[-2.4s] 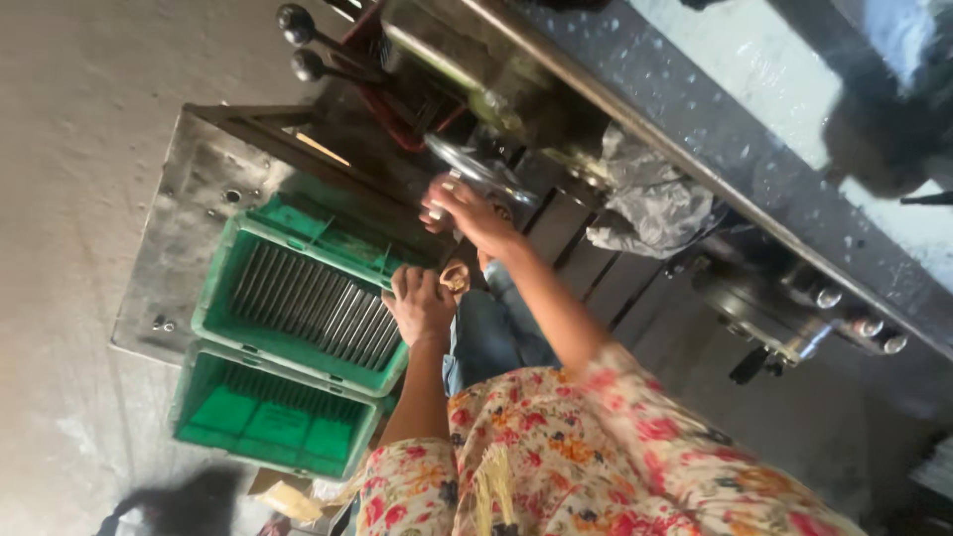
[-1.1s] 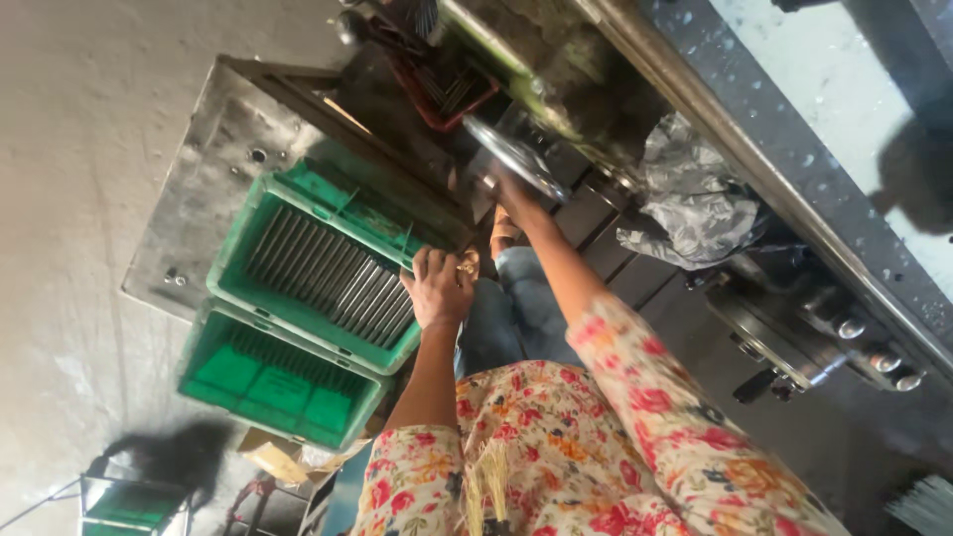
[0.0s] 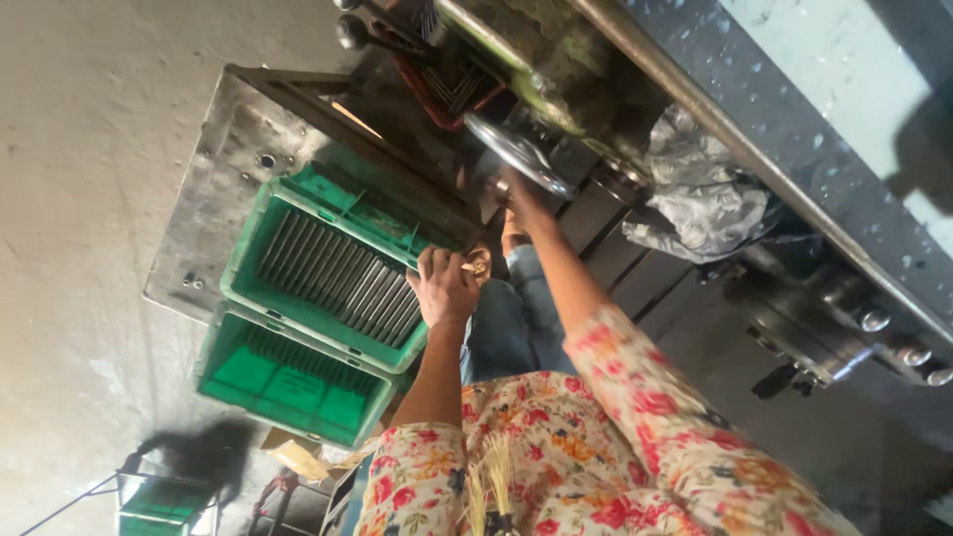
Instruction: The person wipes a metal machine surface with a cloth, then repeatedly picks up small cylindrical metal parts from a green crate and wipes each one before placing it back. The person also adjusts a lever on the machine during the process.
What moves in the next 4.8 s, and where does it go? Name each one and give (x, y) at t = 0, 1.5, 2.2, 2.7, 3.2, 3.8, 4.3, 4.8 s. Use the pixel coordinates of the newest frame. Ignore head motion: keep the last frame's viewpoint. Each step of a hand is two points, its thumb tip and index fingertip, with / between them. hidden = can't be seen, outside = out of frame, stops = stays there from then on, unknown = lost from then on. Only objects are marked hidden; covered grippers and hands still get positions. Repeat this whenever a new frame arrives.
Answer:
right hand: (489, 135)/(476, 142) (456, 132)/(449, 130) (490, 146)/(473, 154) (492, 140)/(481, 141) (472, 130)/(460, 143) (486, 136)/(470, 124) (450, 124)/(441, 136) (447, 127)/(439, 152)

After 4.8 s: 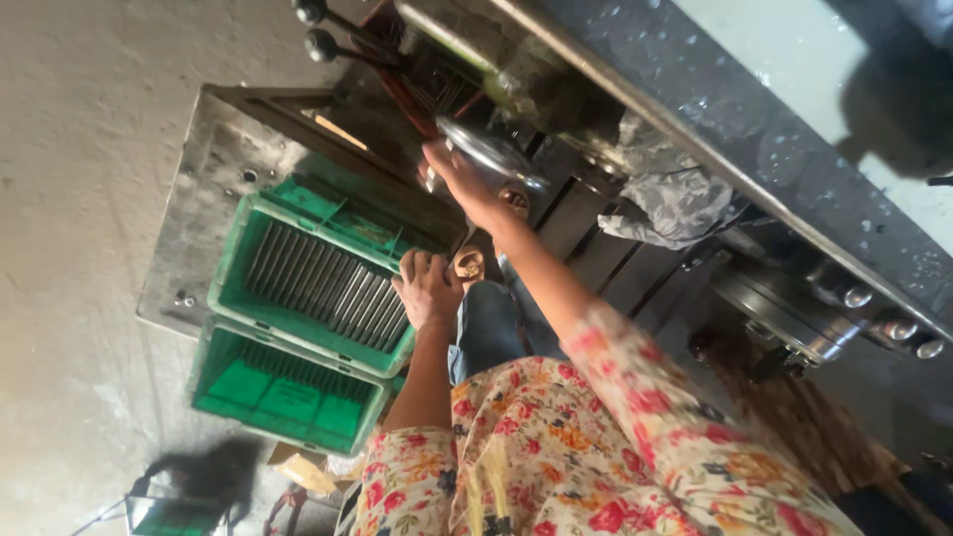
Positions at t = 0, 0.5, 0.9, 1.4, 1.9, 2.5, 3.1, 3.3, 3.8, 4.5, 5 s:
right hand: (419, 130)/(414, 155) (453, 145)/(438, 149) (481, 163)/(476, 159) (486, 148)/(474, 150) (479, 138)/(469, 142) (488, 150)/(472, 153) (492, 158)/(484, 160) (438, 141)/(435, 158) (459, 160)/(454, 167) (434, 132)/(419, 138) (437, 130)/(428, 139)

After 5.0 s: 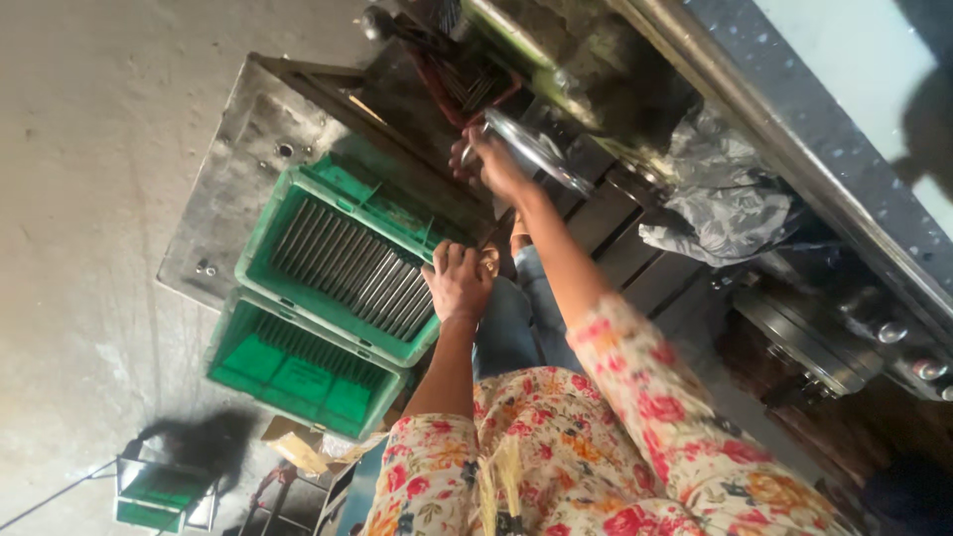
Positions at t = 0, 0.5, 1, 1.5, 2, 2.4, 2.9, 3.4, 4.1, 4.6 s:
left hand: (483, 262)/(475, 255) (483, 261)/(474, 256) (485, 262)/(475, 254) (486, 262)/(476, 254) (482, 262)/(474, 253) (481, 262)/(474, 254) (481, 262)/(473, 254) (479, 259)/(472, 254) (473, 252)/(465, 246) (466, 244)/(458, 241)
right hand: (479, 120)/(466, 129) (487, 125)/(471, 141) (503, 143)/(489, 155) (519, 149)/(505, 162) (537, 158)/(521, 164) (510, 137)/(495, 141) (488, 125)/(477, 137) (478, 124)/(468, 132) (416, 487)/(388, 489) (490, 423)/(469, 410)

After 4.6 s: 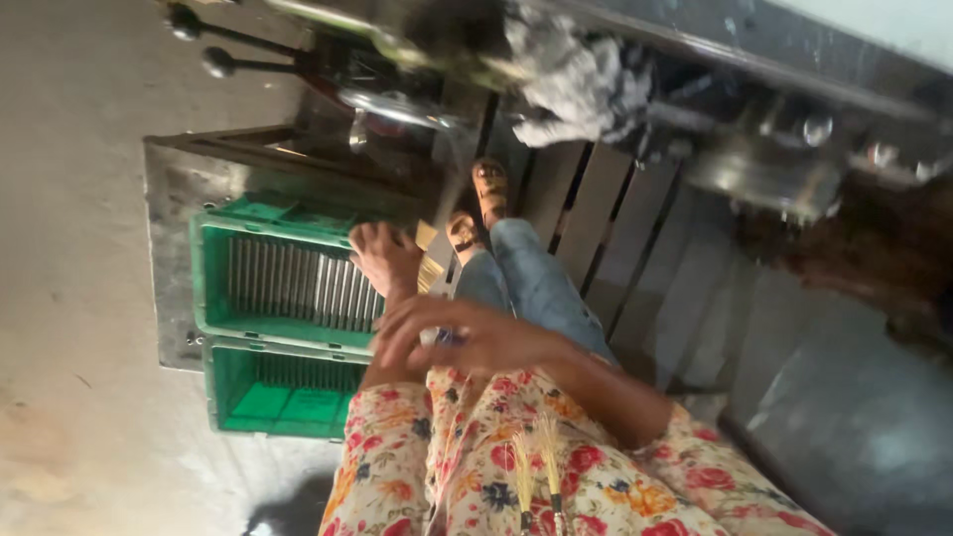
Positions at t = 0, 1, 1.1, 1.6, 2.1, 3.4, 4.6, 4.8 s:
left hand: (402, 227)/(394, 227) (364, 222)/(365, 221) (363, 223)/(364, 220) (357, 227)/(359, 223) (356, 230)/(356, 224) (424, 234)/(417, 234) (423, 232)/(412, 226) (423, 233)/(410, 226)
right hand: (431, 361)/(411, 358) (788, 199)/(804, 204) (791, 195)/(808, 194) (776, 200)/(809, 173) (760, 216)/(783, 196) (395, 108)/(397, 120) (371, 113)/(380, 126) (332, 102)/(340, 109)

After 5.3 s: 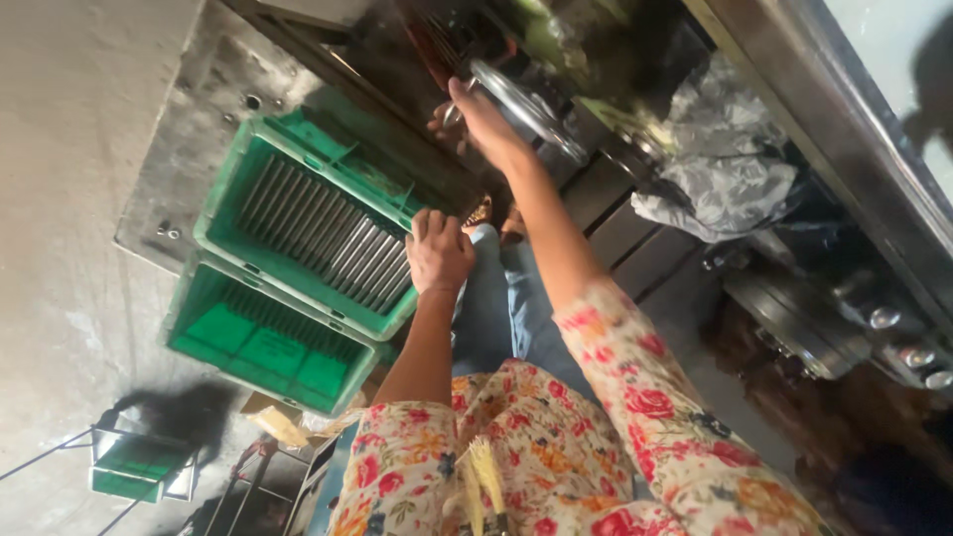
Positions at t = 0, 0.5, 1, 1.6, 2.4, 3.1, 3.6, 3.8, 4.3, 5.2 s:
right hand: (454, 57)/(452, 91) (496, 90)/(461, 88) (515, 99)/(489, 115) (498, 103)/(480, 114) (500, 99)/(487, 120) (456, 68)/(446, 88) (482, 83)/(477, 113) (519, 115)/(502, 119) (503, 102)/(498, 101) (506, 101)/(492, 104)

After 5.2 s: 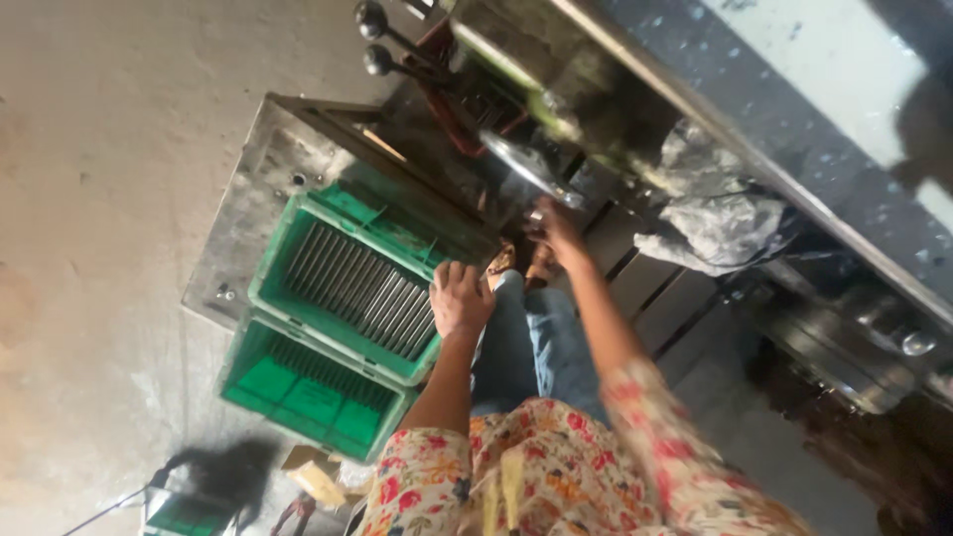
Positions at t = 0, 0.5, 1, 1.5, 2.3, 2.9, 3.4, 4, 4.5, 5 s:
right hand: (512, 165)/(501, 168) (522, 170)/(511, 184) (519, 168)/(504, 183) (509, 172)/(495, 170) (489, 155)/(479, 157) (513, 177)/(501, 185) (526, 174)/(505, 171) (512, 169)/(499, 164) (497, 168)/(488, 173) (484, 183)/(479, 177)

